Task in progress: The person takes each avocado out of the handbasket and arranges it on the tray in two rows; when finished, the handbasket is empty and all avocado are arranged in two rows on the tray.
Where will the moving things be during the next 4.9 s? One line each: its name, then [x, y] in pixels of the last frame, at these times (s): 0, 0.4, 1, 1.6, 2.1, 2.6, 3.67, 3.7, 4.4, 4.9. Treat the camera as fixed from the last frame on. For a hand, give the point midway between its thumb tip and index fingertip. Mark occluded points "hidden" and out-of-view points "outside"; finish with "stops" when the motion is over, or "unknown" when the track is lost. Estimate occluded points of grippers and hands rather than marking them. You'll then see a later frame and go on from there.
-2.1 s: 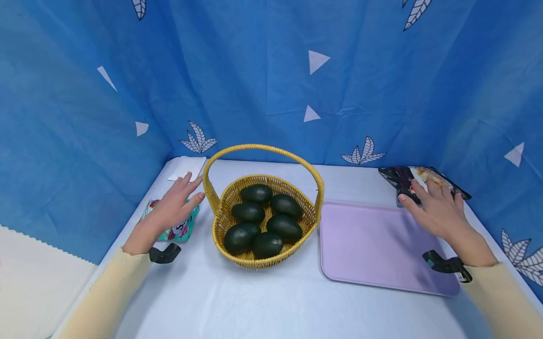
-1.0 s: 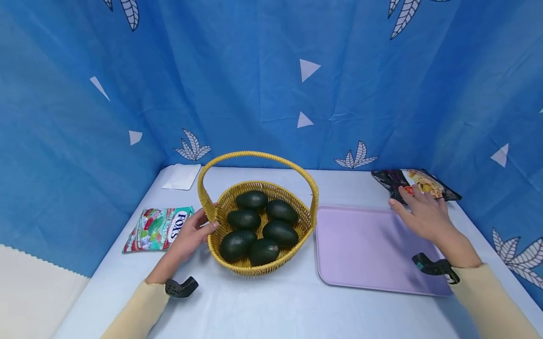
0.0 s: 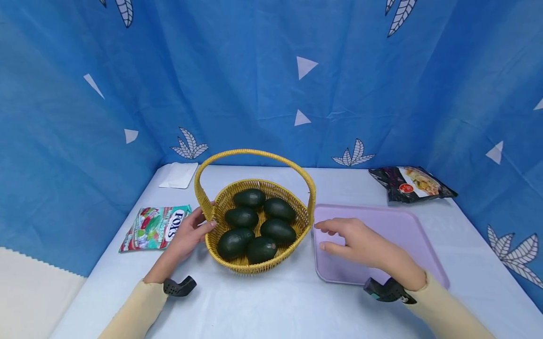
dark green avocado: [261, 250] [261, 250] [255, 248] [255, 249] [255, 248] [254, 248] [265, 240] [265, 240] [303, 238] [328, 236]
right hand: [318, 239] [264, 249] [249, 251] [248, 253] [248, 246] [248, 254] [255, 242] [256, 242] [295, 238] [324, 231]

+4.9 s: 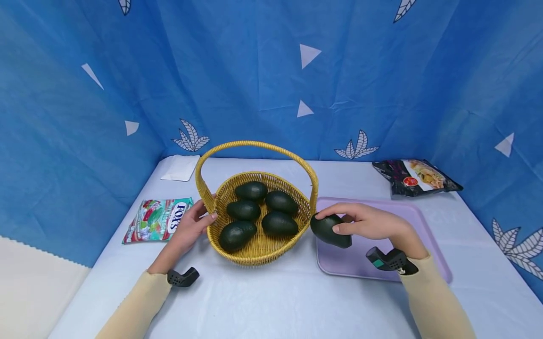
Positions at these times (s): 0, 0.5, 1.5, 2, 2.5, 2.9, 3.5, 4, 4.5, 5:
dark green avocado: [330, 230] [338, 212] [331, 207] [328, 206] [328, 205] [330, 206] [345, 205] [336, 206] [327, 205] [326, 203]
right hand: [326, 225] [335, 205] [329, 197] [329, 195] [335, 191] [344, 183] [349, 187] [338, 197] [328, 196] [332, 193]

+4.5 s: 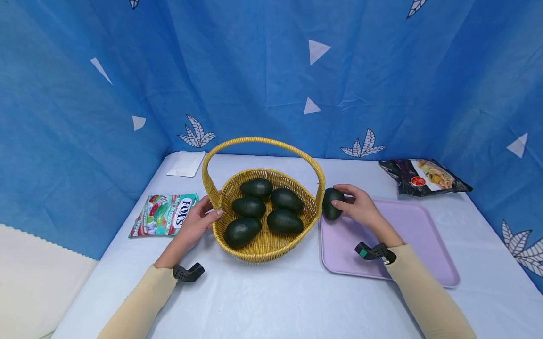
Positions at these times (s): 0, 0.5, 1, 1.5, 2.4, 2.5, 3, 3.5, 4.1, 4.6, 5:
right hand: [334, 195] [338, 192] [350, 183] [339, 197] [279, 220] [276, 219] [276, 221] [271, 226] [270, 228] [271, 225] [277, 217]

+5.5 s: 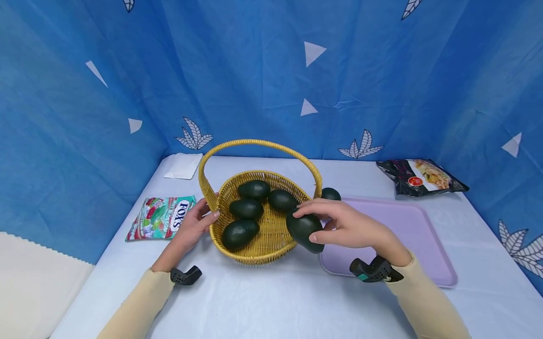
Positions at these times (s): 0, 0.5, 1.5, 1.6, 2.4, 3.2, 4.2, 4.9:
dark green avocado: [305, 230] [335, 229] [367, 207] [367, 207] [366, 206] [371, 206] [353, 204] [361, 206]
right hand: [303, 229] [334, 228] [366, 201] [367, 201] [367, 197] [372, 198] [362, 197] [364, 197]

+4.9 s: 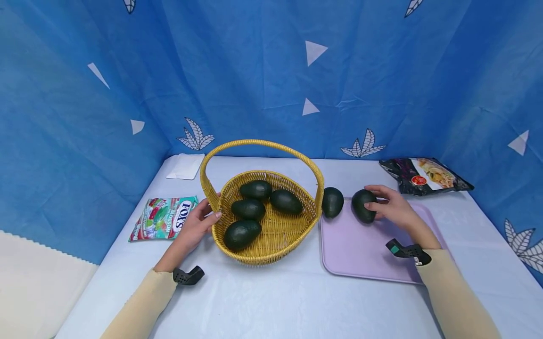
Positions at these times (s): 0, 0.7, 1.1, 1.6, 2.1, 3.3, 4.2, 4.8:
right hand: [367, 197] [373, 194] [377, 191] [393, 182] [362, 195] [266, 226] [232, 239] [237, 245]

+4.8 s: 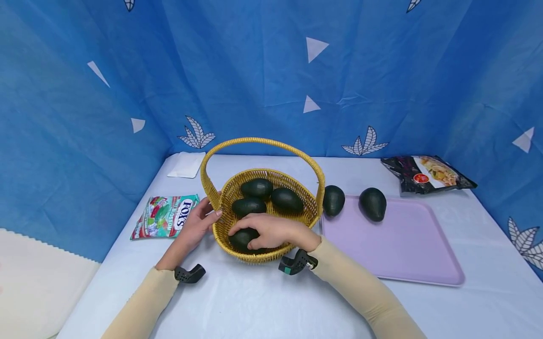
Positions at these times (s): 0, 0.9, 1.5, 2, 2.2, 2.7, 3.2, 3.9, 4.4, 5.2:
dark green avocado: [246, 239] [250, 234] [279, 220] [307, 233] [327, 233] [376, 216] [411, 206] [422, 208] stops
right hand: [238, 243] [244, 237] [274, 219] [304, 232] [325, 232] [378, 213] [414, 200] [422, 203] [426, 199] [425, 198]

